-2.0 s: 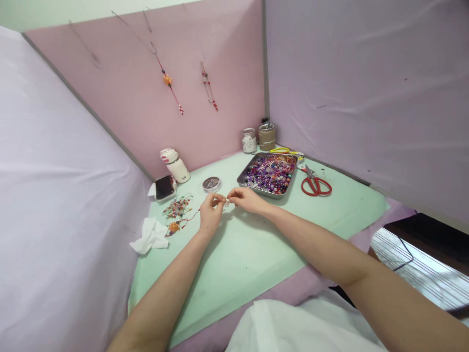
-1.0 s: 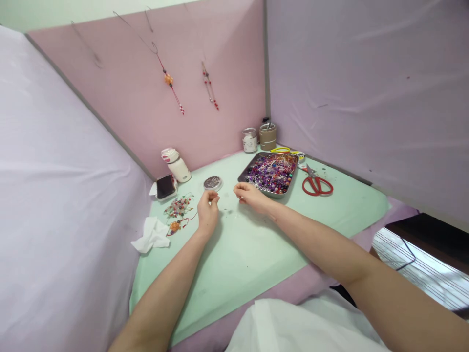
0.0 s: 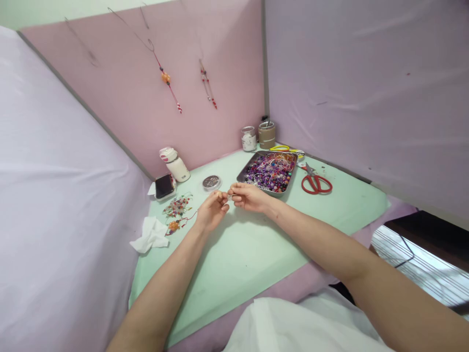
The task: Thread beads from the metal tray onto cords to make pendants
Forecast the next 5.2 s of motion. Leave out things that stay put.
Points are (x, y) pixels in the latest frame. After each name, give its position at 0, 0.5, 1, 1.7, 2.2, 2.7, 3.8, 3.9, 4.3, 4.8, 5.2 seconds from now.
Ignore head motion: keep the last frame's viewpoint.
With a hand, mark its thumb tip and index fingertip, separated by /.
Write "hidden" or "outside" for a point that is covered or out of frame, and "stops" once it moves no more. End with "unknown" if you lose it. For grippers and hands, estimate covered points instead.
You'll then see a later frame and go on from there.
red-handled scissors: (314, 180) (314, 180) (314, 180) (309, 182) (319, 181) (228, 194) (233, 204) (234, 203) (237, 202) (236, 204) (240, 199)
small pale bead: (229, 197) (229, 202) (230, 195) (223, 196) (219, 194) (207, 188) (217, 192) (217, 192) (214, 189) (217, 193) hidden
left hand: (220, 194)/(220, 198) (224, 197)/(223, 200) (230, 199)/(228, 194) (225, 197)/(221, 195) (221, 195)/(218, 192) (204, 187)/(201, 186) (219, 194)/(216, 190) (218, 193)/(216, 189) (214, 191)/(214, 185) (218, 192)/(218, 192) (220, 194)/(220, 191)
right hand: (231, 191)/(234, 191) (230, 195)/(235, 193) (230, 189)/(234, 191) (305, 172)/(310, 173) (314, 179)/(322, 184) (226, 199)/(234, 189) (228, 209)/(240, 204) (230, 208)/(241, 203) (232, 208)/(240, 201) (231, 211)/(241, 204) (233, 204)/(245, 200)

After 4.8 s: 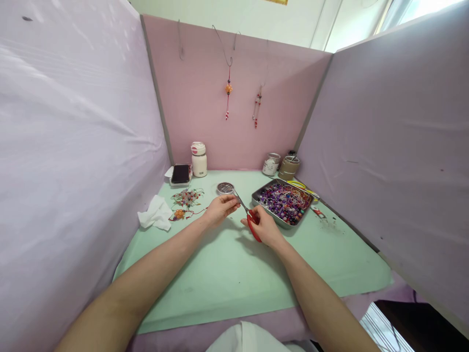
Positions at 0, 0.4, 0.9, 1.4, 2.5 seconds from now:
red-handled scissors: (250, 217) (255, 214) (329, 205) (325, 216) (325, 218)
left hand: (239, 199)/(237, 199) (240, 201)/(239, 199) (247, 216)/(246, 213) (243, 223)/(249, 223) (244, 221)/(248, 221)
right hand: (244, 221)/(253, 219) (248, 216)/(259, 216) (321, 209)/(331, 206) (328, 214)/(333, 210) (298, 187)/(297, 184)

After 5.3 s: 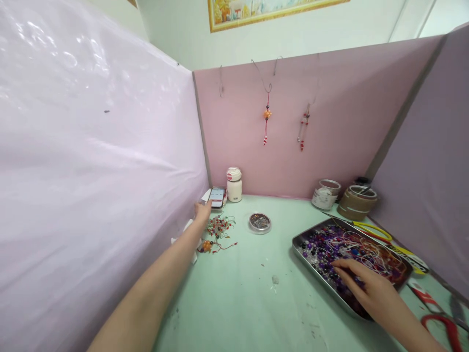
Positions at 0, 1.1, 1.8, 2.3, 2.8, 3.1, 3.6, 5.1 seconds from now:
right hand: (338, 272)/(334, 268) (368, 269)/(364, 263) (392, 256)/(388, 249) (391, 242)/(381, 235) (371, 236)/(371, 236) (370, 243)/(372, 242) (384, 252)/(387, 249) (400, 268)/(401, 267)

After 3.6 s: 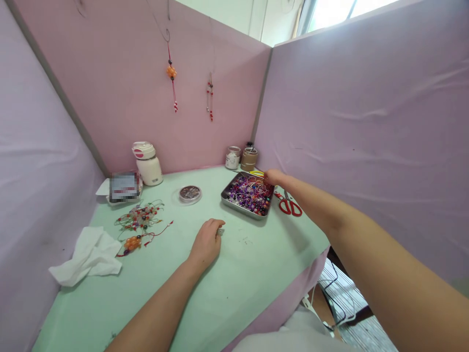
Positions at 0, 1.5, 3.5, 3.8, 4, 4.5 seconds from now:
long thin red cord: hidden hidden hidden (251, 112) (229, 125) (201, 216)
left hand: (214, 235)/(225, 226) (214, 232)/(223, 226) (192, 207)/(214, 214) (212, 223)/(215, 227) (206, 218)/(212, 221) (202, 217)/(209, 214)

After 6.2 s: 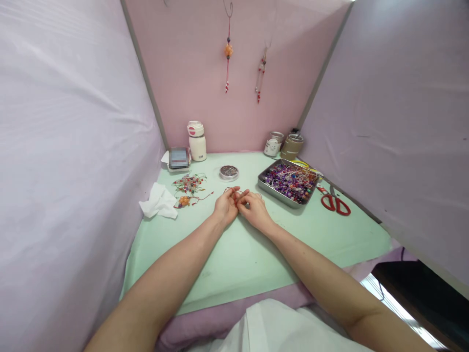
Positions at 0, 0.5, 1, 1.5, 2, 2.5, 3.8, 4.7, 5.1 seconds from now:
long thin red cord: (237, 198) (237, 199) (238, 196) (255, 189) (255, 188) (260, 190) (254, 197) (250, 194) (249, 195)
left hand: (234, 189)/(237, 187) (233, 187)/(238, 188) (233, 187)/(236, 187) (234, 186)/(237, 186) (234, 186)/(232, 184) (243, 190)/(239, 192) (239, 196)/(244, 199) (248, 199)/(252, 185) (245, 196)/(249, 196)
right hand: (240, 204)/(238, 207) (239, 204)/(237, 207) (241, 201)/(239, 205) (280, 182)/(281, 184) (321, 178)/(326, 183) (333, 179)/(337, 185) (268, 185)/(263, 174) (251, 194)/(251, 200) (250, 195)/(251, 201)

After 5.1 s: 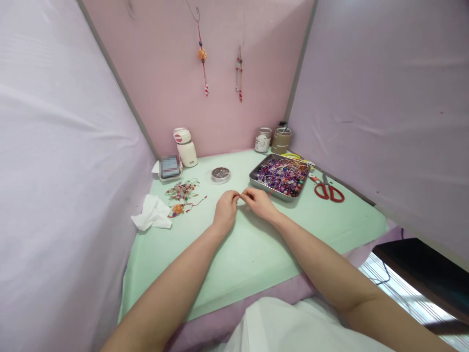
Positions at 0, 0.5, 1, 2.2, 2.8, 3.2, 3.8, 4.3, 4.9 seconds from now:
right hand: (241, 196)/(243, 202) (244, 196)/(244, 198) (246, 193)/(244, 195) (247, 197)/(242, 198) (245, 196)/(243, 198) (245, 196)/(244, 198) (243, 199)/(244, 196) (245, 192)/(247, 191) (246, 193)/(246, 195)

